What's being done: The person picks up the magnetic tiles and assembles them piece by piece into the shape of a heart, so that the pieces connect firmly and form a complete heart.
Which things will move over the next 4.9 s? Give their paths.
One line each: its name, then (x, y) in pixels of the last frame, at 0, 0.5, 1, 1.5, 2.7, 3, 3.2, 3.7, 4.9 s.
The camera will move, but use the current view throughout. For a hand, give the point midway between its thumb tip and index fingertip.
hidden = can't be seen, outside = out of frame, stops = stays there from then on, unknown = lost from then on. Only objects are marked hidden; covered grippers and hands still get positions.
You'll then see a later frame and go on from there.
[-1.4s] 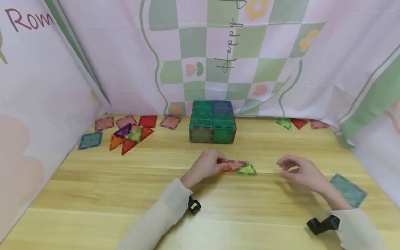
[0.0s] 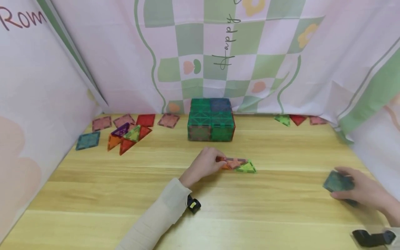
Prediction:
blue square tile: (340, 185) (317, 182) (290, 173) (269, 172) (255, 175) (255, 175) (256, 175) (260, 175) (254, 177)
red-green-red trapezoid of triangle tiles: (134, 135) (134, 135) (134, 135) (134, 135) (134, 135) (134, 135) (134, 135) (135, 134) (182, 164)
left hand: (235, 163) (235, 163) (235, 163) (235, 162) (233, 163) (215, 156) (188, 145) (139, 132) (186, 165)
right hand: (341, 180) (321, 177) (292, 168) (273, 169) (261, 173) (260, 173) (261, 173) (261, 173) (257, 173)

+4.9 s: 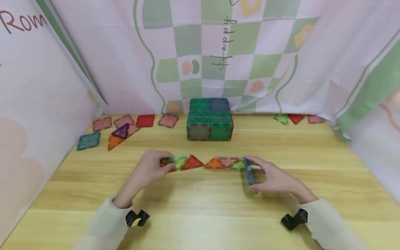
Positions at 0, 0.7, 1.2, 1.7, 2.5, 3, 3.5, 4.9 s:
red-green-red trapezoid of triangle tiles: (181, 162) (230, 181) (229, 187) (226, 186) (227, 191) (229, 186) (226, 188) (226, 188)
pink square tile: (168, 121) (168, 121) (168, 121) (168, 121) (168, 121) (168, 121) (168, 121) (175, 126)
left hand: (185, 164) (234, 181) (232, 187) (228, 186) (227, 192) (232, 186) (223, 178) (185, 128)

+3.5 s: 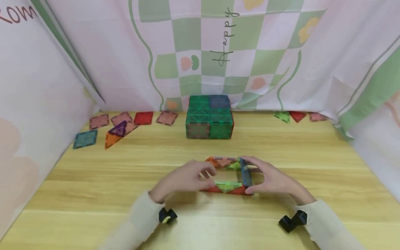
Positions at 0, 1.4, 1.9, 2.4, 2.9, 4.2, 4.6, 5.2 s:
pink square tile: (166, 118) (174, 124) (176, 130) (198, 144) (230, 169) stops
left hand: (223, 178) (184, 125) (184, 129) (205, 142) (237, 169) (158, 145) (98, 131) (89, 136)

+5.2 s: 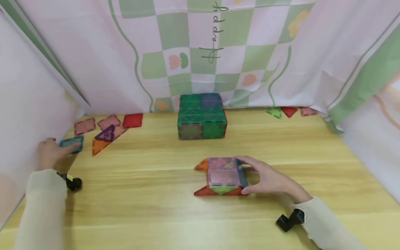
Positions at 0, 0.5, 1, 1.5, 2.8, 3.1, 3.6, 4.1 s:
blue square tile: (242, 174) (243, 174) (242, 173) (242, 173) (240, 174) (240, 174) (246, 170) (251, 167)
red-green-red trapezoid of triangle tiles: (221, 190) (221, 190) (221, 190) (221, 190) (221, 190) (218, 190) (223, 184) (229, 162)
blue square tile: (72, 144) (71, 148) (73, 156) (94, 163) (196, 176) (197, 176) (201, 168) hidden
left hand: (73, 143) (76, 150) (79, 155) (106, 161) (207, 174) (210, 175) (215, 167) (219, 153)
right hand: (246, 174) (247, 173) (247, 173) (246, 172) (239, 172) (238, 171) (243, 166) (250, 153)

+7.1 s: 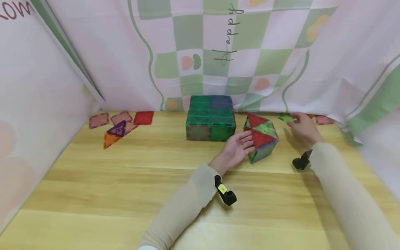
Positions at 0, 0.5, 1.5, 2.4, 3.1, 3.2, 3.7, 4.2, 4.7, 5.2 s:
light green triangle tile: (286, 118) (288, 124) (291, 136) (276, 167) (259, 170) (259, 170) (258, 173) (239, 180) (218, 178) (212, 176)
left hand: (257, 132) (256, 135) (243, 161) (245, 183) (267, 169) (267, 170) (262, 173) (243, 180) (222, 179) (216, 178)

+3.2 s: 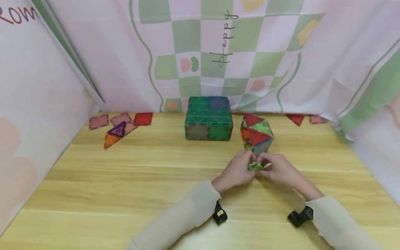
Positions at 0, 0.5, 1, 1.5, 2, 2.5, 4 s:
light green triangle tile: (255, 166) (255, 169) (237, 176) (216, 175) (211, 174) stops
red triangle tile: (296, 119) (296, 119) (296, 119) (295, 118) (294, 120) (297, 128) (221, 173)
left hand: (263, 167) (259, 170) (240, 177) (220, 177) (215, 176) stops
right hand: (266, 171) (274, 167) (297, 136) (305, 122) (302, 125) (305, 131) (232, 172)

